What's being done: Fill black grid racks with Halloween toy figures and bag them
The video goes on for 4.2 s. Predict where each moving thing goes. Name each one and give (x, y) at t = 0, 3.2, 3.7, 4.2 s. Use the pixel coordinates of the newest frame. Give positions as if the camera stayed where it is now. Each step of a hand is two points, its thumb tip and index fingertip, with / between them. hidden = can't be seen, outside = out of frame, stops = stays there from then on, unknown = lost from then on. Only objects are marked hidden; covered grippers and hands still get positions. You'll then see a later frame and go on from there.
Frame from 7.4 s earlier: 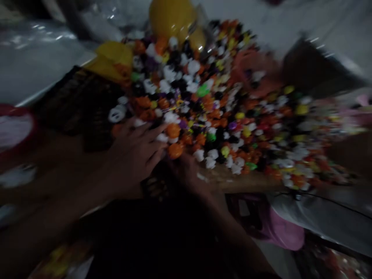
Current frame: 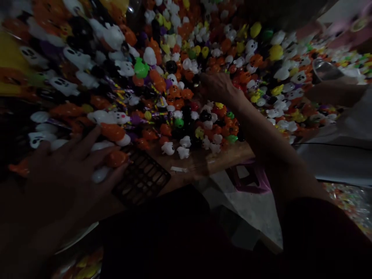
right hand: (204, 88)/(203, 85) (239, 58)/(240, 72) (241, 75)/(241, 90) (223, 63)/(226, 81)

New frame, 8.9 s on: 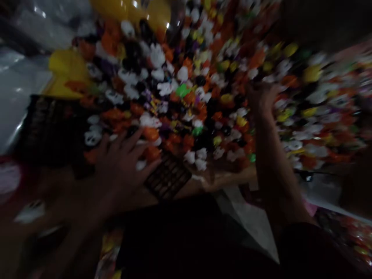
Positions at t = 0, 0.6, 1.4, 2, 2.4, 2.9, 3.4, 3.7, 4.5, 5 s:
orange pumpkin toy with white ball: hidden (172, 145) (174, 155) stops
orange toy with yellow ball: hidden hidden hidden hidden (169, 128) (160, 158) hidden hidden hidden hidden
left hand: (151, 160)/(149, 150) (150, 160)/(143, 148) (148, 172)/(147, 161) (150, 175)/(150, 166) (146, 179)/(152, 172) (150, 181)/(147, 165) (88, 165)/(114, 148) (134, 169)/(144, 147) (147, 163)/(148, 153) (148, 165)/(149, 152)

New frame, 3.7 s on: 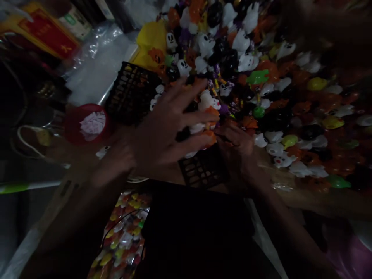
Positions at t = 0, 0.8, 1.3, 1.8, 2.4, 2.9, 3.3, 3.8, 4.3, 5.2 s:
orange pumpkin toy with white ball: (229, 142) (229, 142) (229, 142) (251, 136) (219, 138) (231, 120) stops
pinkish-red toy figure: hidden hidden hidden hidden hidden hidden hidden (264, 115) (230, 144) (210, 151)
left hand: (206, 138)/(215, 119) (208, 140)/(210, 129) (208, 142)/(210, 129) (207, 139)/(209, 126) (208, 140)/(214, 128) unknown
right hand: (212, 134)/(206, 134) (241, 160)/(235, 153) (240, 156)/(233, 152) (227, 150)/(223, 142) (213, 147)/(209, 147) (230, 141)/(224, 138) (261, 101)/(259, 103) (276, 148)/(266, 145) (230, 169)/(228, 165) (193, 157)/(197, 161)

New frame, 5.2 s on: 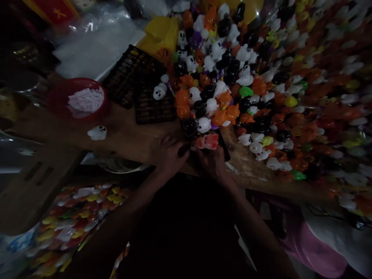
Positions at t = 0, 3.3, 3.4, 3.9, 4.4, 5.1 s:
pinkish-red toy figure: (208, 142) (181, 143) (183, 142) (185, 147) (196, 137) (196, 143)
left hand: (186, 148)/(188, 145) (189, 148)/(184, 144) (189, 149)/(186, 143) (186, 150)/(186, 146) (207, 130)/(212, 123) (205, 133)/(210, 131)

